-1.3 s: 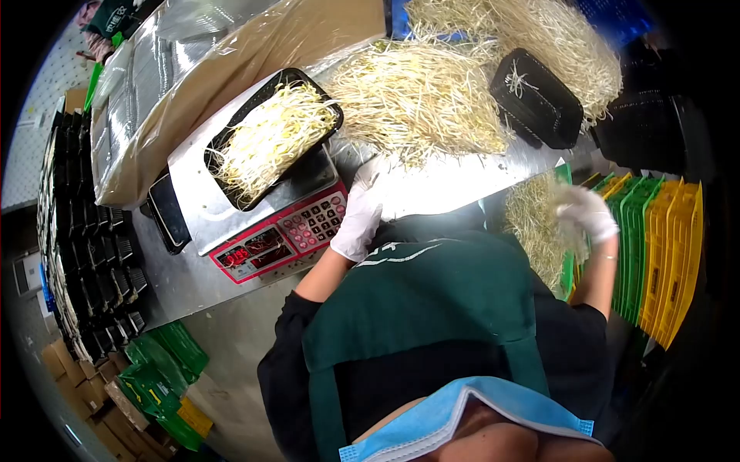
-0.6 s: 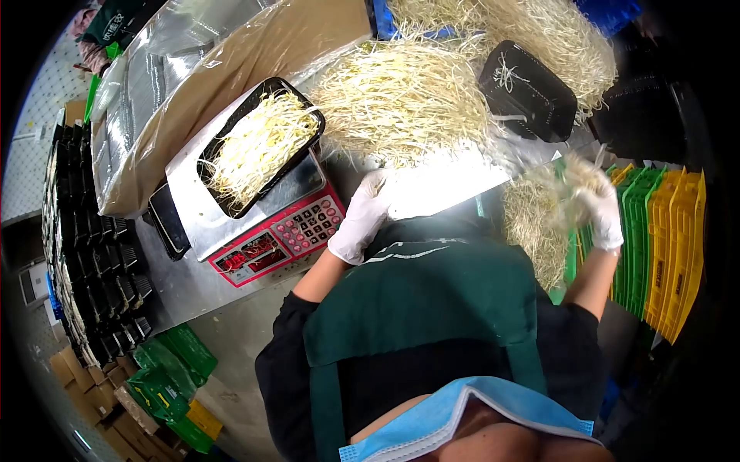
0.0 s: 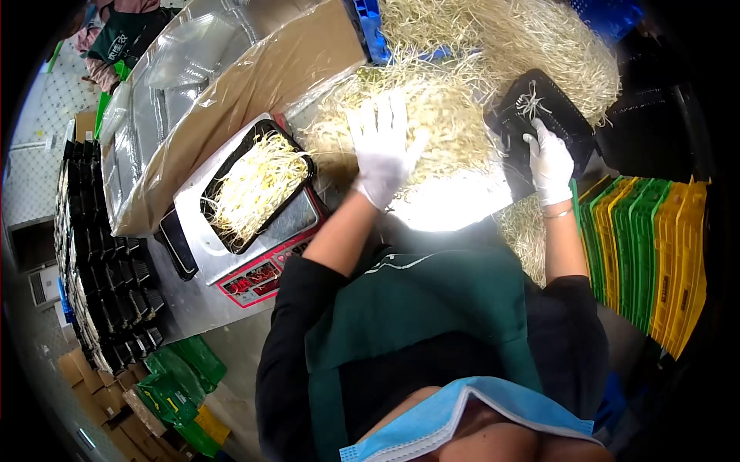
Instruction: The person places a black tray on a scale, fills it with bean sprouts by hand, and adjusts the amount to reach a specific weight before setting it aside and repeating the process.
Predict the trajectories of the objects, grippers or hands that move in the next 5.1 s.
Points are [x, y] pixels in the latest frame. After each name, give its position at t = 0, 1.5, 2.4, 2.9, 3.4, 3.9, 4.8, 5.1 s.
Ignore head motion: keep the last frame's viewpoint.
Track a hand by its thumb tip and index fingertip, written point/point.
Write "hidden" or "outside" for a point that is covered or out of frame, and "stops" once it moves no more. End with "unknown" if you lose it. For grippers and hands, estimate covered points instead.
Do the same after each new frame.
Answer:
black plastic tray: [257, 186] [273, 190] [276, 185] [273, 185] [272, 185] [259, 207] [261, 199] [267, 195]
handful of bean sprouts: hidden hidden hidden [352, 121] [358, 122] [319, 89] [285, 173] [299, 166]
left hand: [425, 135]/[401, 95] [252, 198]/[212, 170] [272, 199]/[245, 168] [270, 198]/[251, 173] [272, 198]/[250, 174] [240, 209]/[205, 187] [284, 210]/[226, 171] [287, 213]/[242, 179]
right hand: [525, 136]/[533, 120] [356, 227]/[339, 190] [365, 194]/[347, 115] [368, 134]/[354, 114] [362, 131]/[350, 104] [338, 115]/[301, 67] [293, 171]/[243, 148] [354, 120]/[300, 100]

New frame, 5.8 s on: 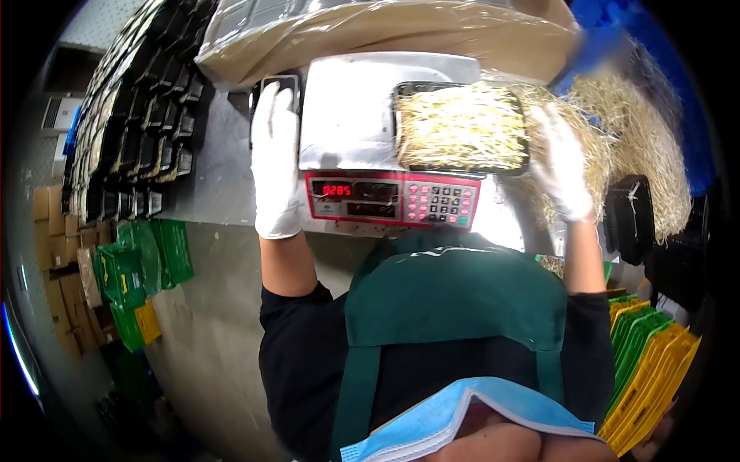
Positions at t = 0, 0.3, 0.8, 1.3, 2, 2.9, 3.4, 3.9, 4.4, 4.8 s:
black plastic tray: [461, 127] [461, 127] [461, 131] [448, 134] [450, 133] [448, 135] [439, 126] stops
handful of bean sprouts: [461, 126] [466, 129] [475, 134] [465, 138] [450, 132] [465, 135] [454, 128] stops
left hand: [293, 106]/[277, 87] [455, 168]/[424, 112] [485, 156]/[481, 125] [476, 158]/[455, 94] [326, 123]/[290, 79] [470, 149]/[462, 102] [418, 159]/[392, 110] [462, 153]/[461, 106] [396, 214]/[393, 211] [402, 173]/[407, 173]
right hand: [532, 152]/[538, 111] [456, 129]/[449, 84] [490, 145]/[478, 96] [489, 141]/[481, 112] [561, 144]/[557, 103] [550, 145]/[543, 121] [506, 167]/[511, 100] [580, 130]/[572, 115] [518, 144]/[511, 96] [493, 185]/[529, 115]

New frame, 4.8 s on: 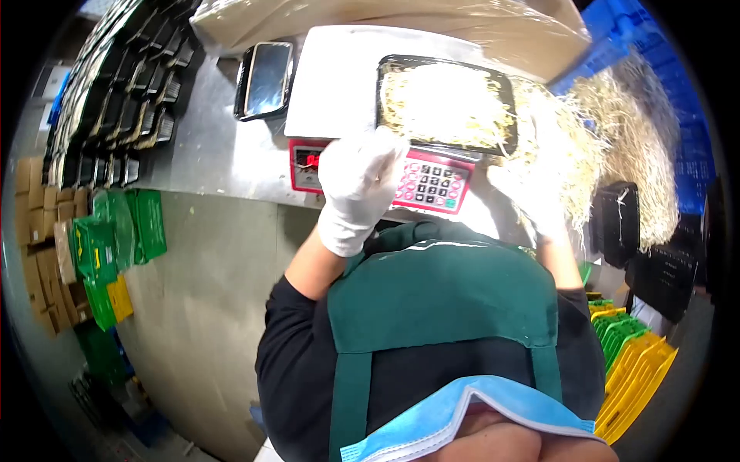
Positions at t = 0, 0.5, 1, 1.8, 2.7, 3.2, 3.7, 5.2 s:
black plastic tray: [446, 104] [446, 104] [446, 104] [446, 104] [425, 84] [360, 106] [143, 178] [179, 165]
black plastic tray: [617, 223] [617, 223] [617, 223] [617, 223] [617, 223] [617, 223] [617, 223] [497, 100]
clear plastic lid: hidden hidden hidden [433, 93] [425, 71] [341, 108] [141, 176] [172, 163]
handful of bean sprouts: [446, 103] [446, 103] [446, 103] [446, 103] [425, 94] [381, 102] [145, 174] hidden
left hand: [399, 143]/[406, 141] [441, 115]/[443, 88] [337, 95]/[305, 55] [368, 48]/[365, 34] [395, 55]/[396, 34] [347, 132]/[340, 101] [157, 178]/[155, 185] [457, 77]/[446, 64]
right hand: [491, 166]/[534, 102] [448, 112]/[435, 52] outside [482, 57]/[481, 49] [446, 63]/[461, 30] [444, 131]/[436, 110] [430, 89]/[430, 58] [590, 154]/[613, 123]

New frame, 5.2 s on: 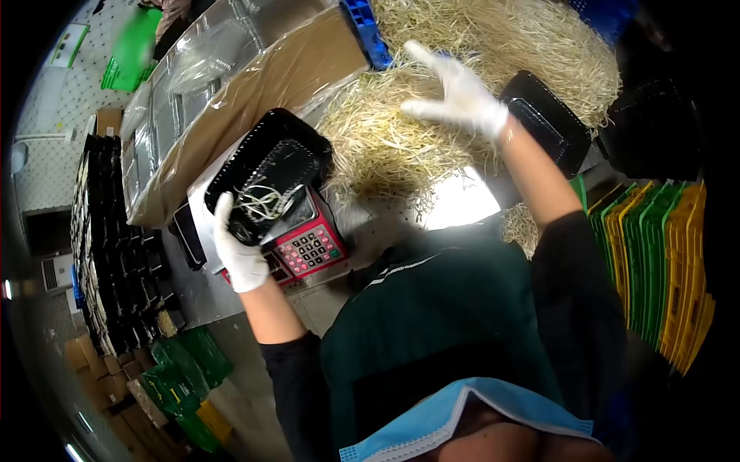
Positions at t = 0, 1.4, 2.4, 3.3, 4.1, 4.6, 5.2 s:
black plastic tray: [268, 176] [263, 166] [263, 166] [263, 166] [243, 212] [265, 198] [258, 199]
handful of bean sprouts: hidden [415, 112] [433, 141] [403, 134] [332, 167] [283, 193] [278, 192]
left hand: [231, 193]/[233, 179] [387, 147]/[344, 104] [371, 195]/[363, 156] [248, 213]/[214, 224] [223, 216]/[218, 204] [270, 211]/[251, 183] [272, 207]/[262, 179]
right hand: [404, 113]/[410, 52] [430, 120]/[405, 77] [456, 135]/[428, 116] [421, 157]/[399, 106] [261, 234]/[242, 194] [278, 160]/[264, 159] [396, 214]/[380, 173]

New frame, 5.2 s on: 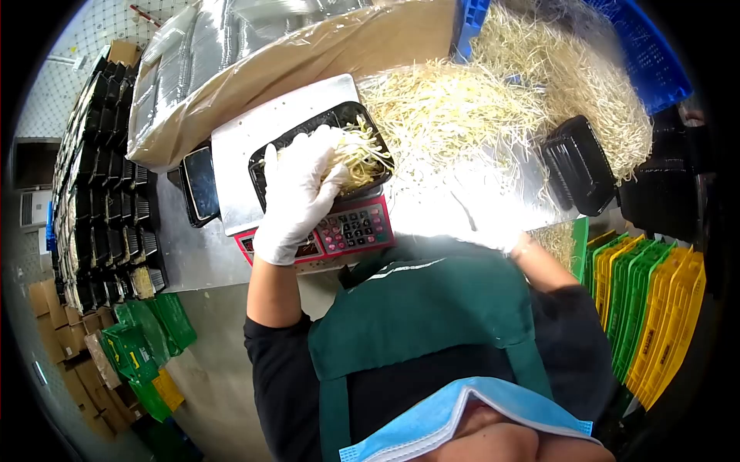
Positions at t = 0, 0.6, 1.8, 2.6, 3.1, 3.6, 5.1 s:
handful of bean sprouts: [347, 157] [321, 155] [321, 155] [321, 155] [320, 156] hidden hidden
handful of bean sprouts: hidden hidden [462, 144] [439, 177] [400, 97] [325, 147] [308, 171]
left hand: [342, 171]/[338, 136] [426, 230]/[433, 218] [444, 148]/[441, 135] [422, 195]/[417, 184] [267, 186]/[263, 169] [298, 162]/[319, 118] [295, 183]/[280, 154]
right hand: [454, 211]/[453, 168] [421, 108]/[387, 84] [481, 152]/[466, 112] [442, 197]/[451, 137] [411, 130]/[397, 68] [360, 152]/[311, 106] [326, 191]/[293, 134]

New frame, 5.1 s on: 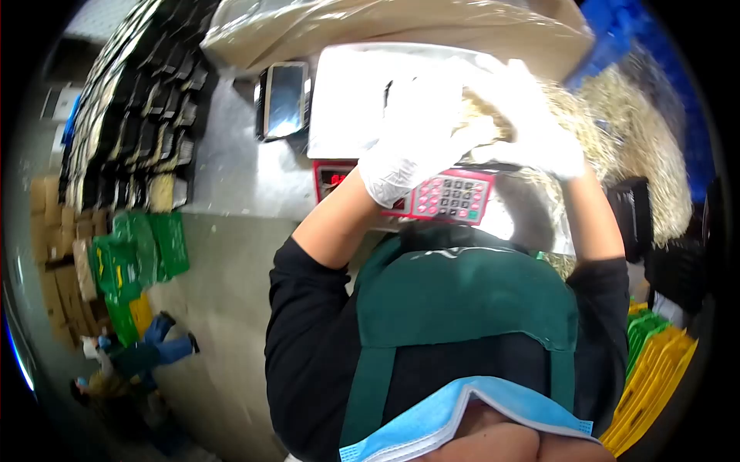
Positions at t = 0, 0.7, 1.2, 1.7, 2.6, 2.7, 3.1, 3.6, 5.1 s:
black plastic tray: [456, 122] [456, 122] [456, 122] [456, 122] [448, 127] [457, 124] [455, 123] [438, 113] [144, 202]
clear plastic lid: hidden hidden hidden hidden [508, 146] [452, 116] [446, 120] [437, 118] [141, 201]
handful of bean sprouts: [476, 121] [486, 122] [484, 121] [483, 121] [453, 125] [461, 125] [455, 123] [438, 113] [142, 201]
left hand: [459, 126]/[457, 92] [469, 145]/[463, 98] [469, 136]/[473, 87] [479, 143]/[468, 90] [421, 116]/[414, 76] [411, 98]/[408, 70] [388, 78]/[368, 53] [389, 74]/[379, 43] [175, 186]/[178, 192]
right hand: [482, 148]/[471, 81] [566, 161]/[565, 149] [472, 109]/[464, 72] outside [533, 140]/[542, 74] [540, 101]/[538, 81] [501, 90]/[492, 87] [459, 86]/[472, 44] [660, 161]/[662, 149]

